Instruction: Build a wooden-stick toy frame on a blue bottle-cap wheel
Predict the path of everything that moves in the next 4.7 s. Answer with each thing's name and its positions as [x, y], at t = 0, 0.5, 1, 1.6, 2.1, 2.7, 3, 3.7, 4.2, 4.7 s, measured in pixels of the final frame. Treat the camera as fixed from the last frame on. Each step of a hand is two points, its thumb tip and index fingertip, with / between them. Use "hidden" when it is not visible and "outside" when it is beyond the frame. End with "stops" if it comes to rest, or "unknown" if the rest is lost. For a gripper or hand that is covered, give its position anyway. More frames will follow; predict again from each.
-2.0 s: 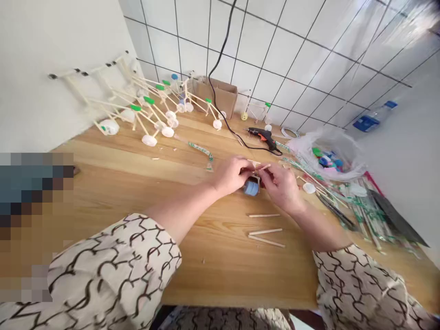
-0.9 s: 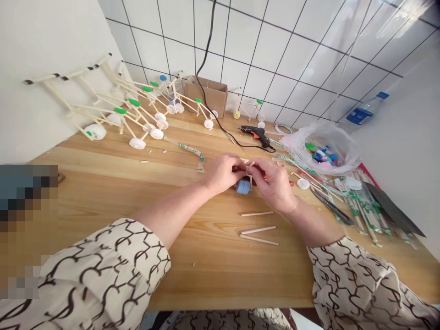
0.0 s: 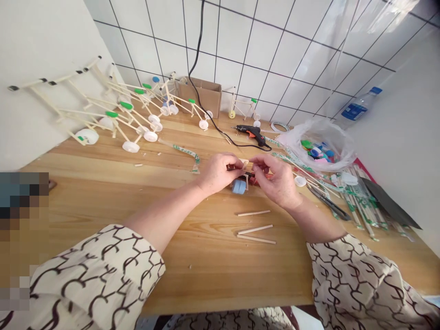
right hand: [255, 168]/[247, 165] [264, 167]/[256, 166] [262, 169]/[254, 168] [258, 169]/[251, 170] [258, 170]/[250, 171] stops

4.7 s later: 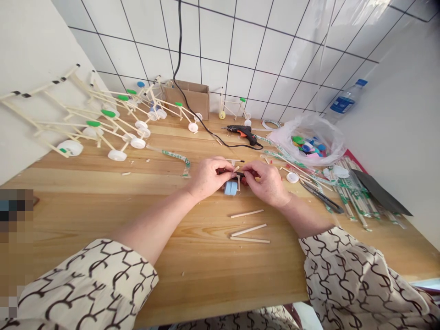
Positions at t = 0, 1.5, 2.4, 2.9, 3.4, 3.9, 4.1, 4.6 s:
right hand: [248, 173]/[241, 174] [246, 181]/[240, 177] [246, 181]/[241, 177] [246, 181]/[240, 177] [246, 180]/[240, 177] [244, 178]/[241, 174] [241, 172]/[238, 165] [238, 169]/[230, 172]

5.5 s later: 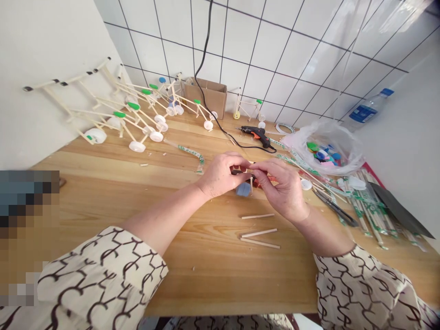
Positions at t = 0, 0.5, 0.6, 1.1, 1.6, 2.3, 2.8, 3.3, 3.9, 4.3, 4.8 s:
short wooden stick: [258, 216] [258, 216] [258, 216] [258, 216] [258, 214] [260, 206] [273, 187] [275, 183] [274, 178] [270, 145] [258, 151]
right hand: [256, 170]/[249, 171] [260, 171]/[253, 165] [265, 174]/[258, 169] [238, 238]/[231, 244] [259, 210]/[257, 215] [270, 208]/[267, 213] [270, 193]/[270, 191] [271, 188]/[273, 188] [268, 183]/[268, 183] [266, 155]/[267, 153] [253, 159]/[256, 156]

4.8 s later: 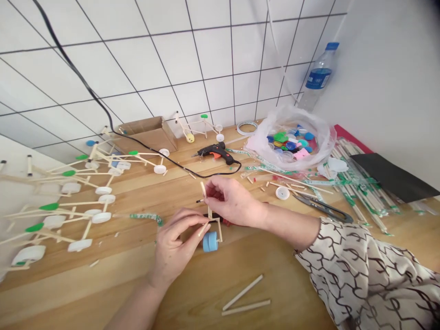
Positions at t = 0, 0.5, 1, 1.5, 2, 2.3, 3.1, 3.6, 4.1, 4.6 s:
short wooden stick: [206, 196] [205, 200] [205, 200] [206, 201] [206, 201] [205, 201] [216, 176] [226, 187] [221, 209] [221, 209]
right hand: [209, 203]/[208, 200] [209, 204]/[207, 204] [208, 205]/[208, 204] [209, 205]/[208, 205] [208, 207]/[207, 205] [208, 207]/[208, 205] [227, 186]/[219, 187] [237, 187]/[232, 190] [227, 207]/[223, 213] [228, 209]/[224, 213]

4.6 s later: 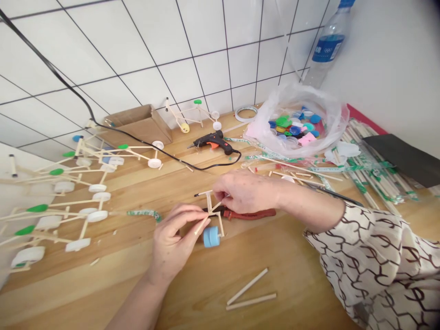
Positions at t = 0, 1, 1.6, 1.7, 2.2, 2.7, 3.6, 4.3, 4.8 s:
right hand: [228, 203]/[224, 207] [219, 198]/[224, 203] [214, 199]/[223, 203] [215, 199]/[223, 202] [223, 201]/[223, 202] [224, 198]/[220, 199] [218, 194]/[218, 198] [220, 199]/[219, 201] [220, 199]/[219, 202]

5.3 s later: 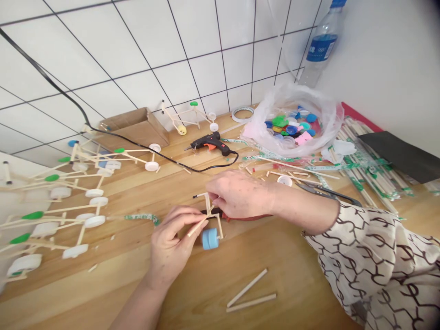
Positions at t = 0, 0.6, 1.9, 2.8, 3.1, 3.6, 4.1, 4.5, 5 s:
short wooden stick: [214, 206] [214, 209] [217, 213] [224, 184] [222, 173] [224, 179] hidden hidden hidden
left hand: [205, 221]/[207, 222] [205, 221]/[206, 221] [204, 220]/[207, 221] [205, 220]/[207, 223] [204, 221]/[207, 222] [204, 221]/[206, 222] [205, 221]/[207, 220] [205, 223]/[206, 217] [195, 226]/[203, 219]
right hand: [219, 200]/[218, 204] [220, 202]/[218, 206] [220, 204]/[222, 210] [227, 177]/[233, 183] [227, 167]/[227, 172] [231, 178]/[229, 178] [223, 185]/[221, 188] [211, 218]/[207, 219] [215, 200]/[210, 202]

